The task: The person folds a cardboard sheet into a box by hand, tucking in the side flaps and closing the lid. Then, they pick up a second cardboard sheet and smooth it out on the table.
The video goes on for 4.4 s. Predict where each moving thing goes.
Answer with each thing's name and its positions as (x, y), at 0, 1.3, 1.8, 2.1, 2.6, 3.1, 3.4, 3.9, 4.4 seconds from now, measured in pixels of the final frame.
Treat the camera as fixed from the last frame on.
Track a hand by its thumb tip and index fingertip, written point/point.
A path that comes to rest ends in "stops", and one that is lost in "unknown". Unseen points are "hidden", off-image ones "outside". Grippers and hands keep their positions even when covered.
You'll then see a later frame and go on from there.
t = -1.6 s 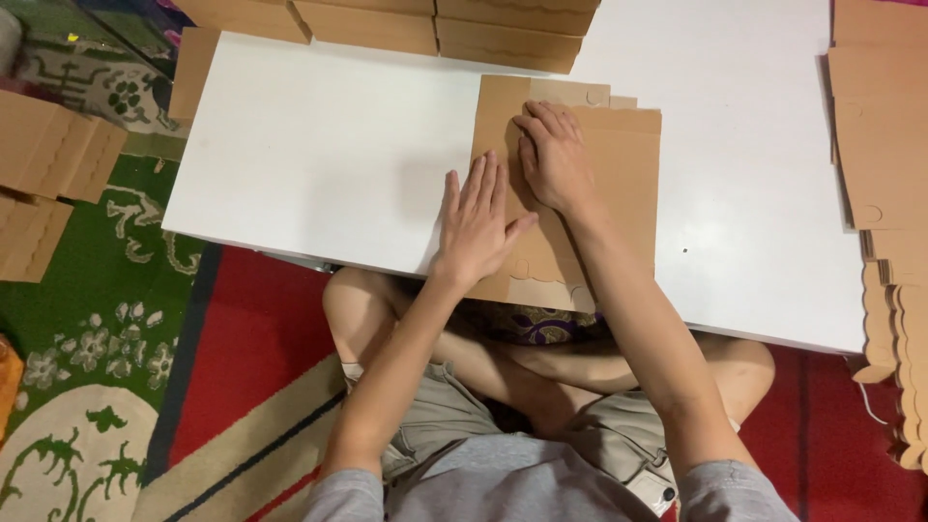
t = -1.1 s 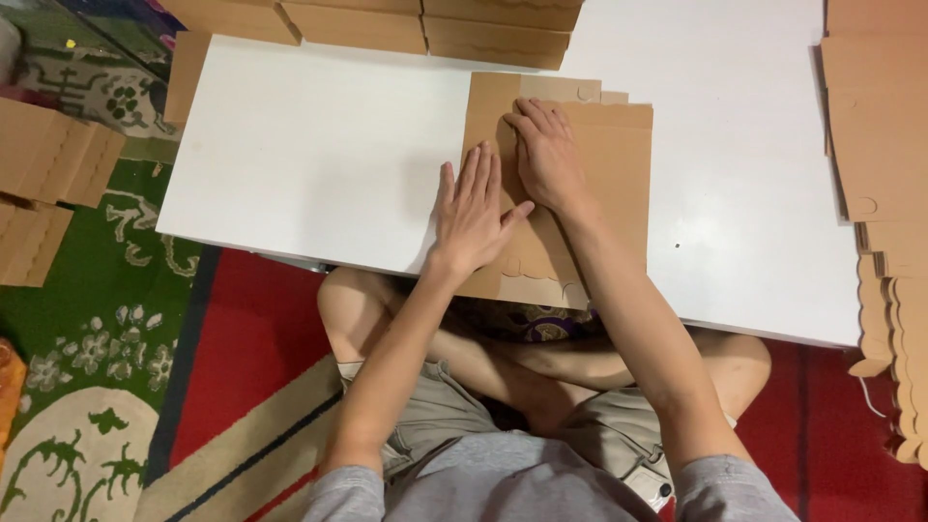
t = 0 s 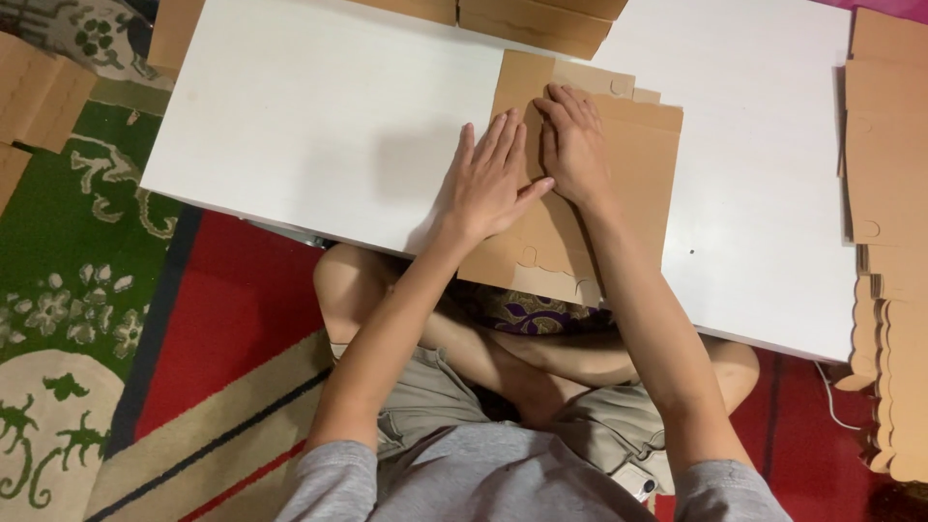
left hand: (552, 180)/(522, 121) (540, 243)/(513, 186) (549, 186)/(525, 130) (545, 228)/(519, 170) (545, 226)/(520, 169) (560, 211)/(527, 158) (550, 259)/(522, 201) (554, 181)/(533, 130) (542, 272)/(513, 211)

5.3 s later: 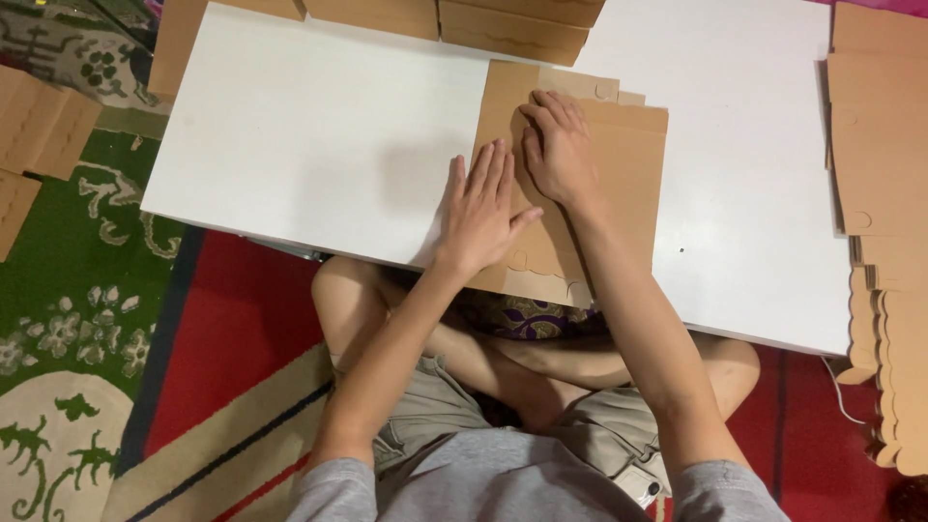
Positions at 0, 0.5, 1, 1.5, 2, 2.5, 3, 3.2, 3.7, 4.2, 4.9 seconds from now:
left hand: (540, 211)/(510, 152) (531, 276)/(505, 217) (522, 172)/(510, 123) (530, 258)/(505, 198) (527, 187)/(511, 139) (543, 270)/(515, 206) (539, 211)/(517, 163) (538, 189)/(518, 134) (541, 252)/(514, 189) (542, 221)/(514, 165) (541, 227)/(508, 166)
right hand: (532, 130)/(523, 111) (527, 131)/(517, 112) (531, 127)/(520, 109) (529, 119)/(532, 130) (528, 121)/(529, 127) (531, 130)/(540, 139) (532, 126)/(528, 121) stops

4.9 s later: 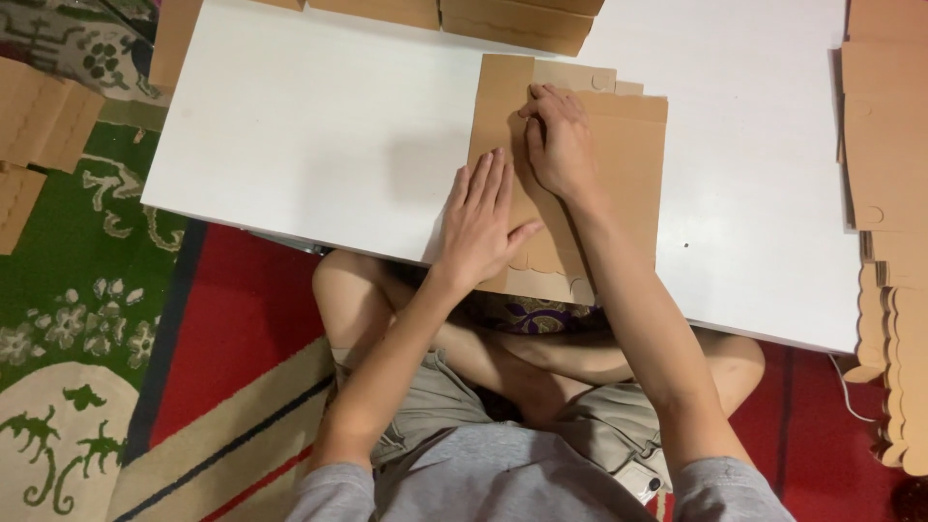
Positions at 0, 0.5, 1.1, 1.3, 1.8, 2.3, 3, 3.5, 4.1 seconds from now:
left hand: (542, 222)/(509, 159) (540, 245)/(510, 183) (543, 241)/(513, 178) (537, 266)/(508, 201) (545, 185)/(515, 124) (537, 263)/(506, 196) (534, 170)/(516, 122) (535, 243)/(507, 181) (538, 179)/(517, 127)

